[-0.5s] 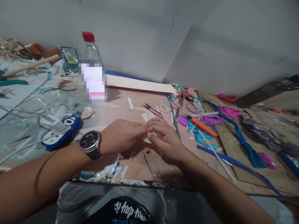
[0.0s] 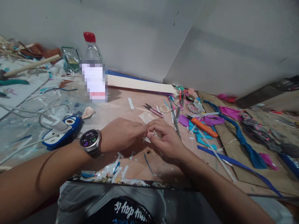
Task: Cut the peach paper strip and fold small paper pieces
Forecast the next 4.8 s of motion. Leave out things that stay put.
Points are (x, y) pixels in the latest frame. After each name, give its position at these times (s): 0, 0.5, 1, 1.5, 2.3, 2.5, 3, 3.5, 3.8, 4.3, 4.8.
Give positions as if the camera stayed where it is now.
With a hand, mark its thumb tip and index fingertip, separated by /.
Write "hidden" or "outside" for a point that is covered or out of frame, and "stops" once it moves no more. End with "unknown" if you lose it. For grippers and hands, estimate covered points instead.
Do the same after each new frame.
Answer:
peach paper strip: (149, 136) (147, 136) (144, 136) (143, 136) (144, 138) (144, 139) (139, 141) (137, 142) (138, 141) (137, 140) (142, 135)
left hand: (140, 134)/(142, 136) (141, 135)/(138, 138) (142, 139)/(134, 140) (142, 139)/(137, 140) (145, 139)/(136, 146) (144, 142)/(136, 149) (147, 144)/(139, 152) (147, 144)/(140, 153) (143, 143)/(139, 152) (146, 139)/(139, 147) (145, 136)/(138, 142)
right hand: (147, 133)/(147, 137) (146, 135)/(145, 137) (144, 135)/(145, 137) (143, 136)/(144, 137) (147, 137)/(145, 138) (147, 138)/(146, 140) (143, 140)/(142, 141) (143, 140)/(140, 139) (142, 141)/(139, 139) (144, 138)/(142, 138) (145, 136)/(144, 135)

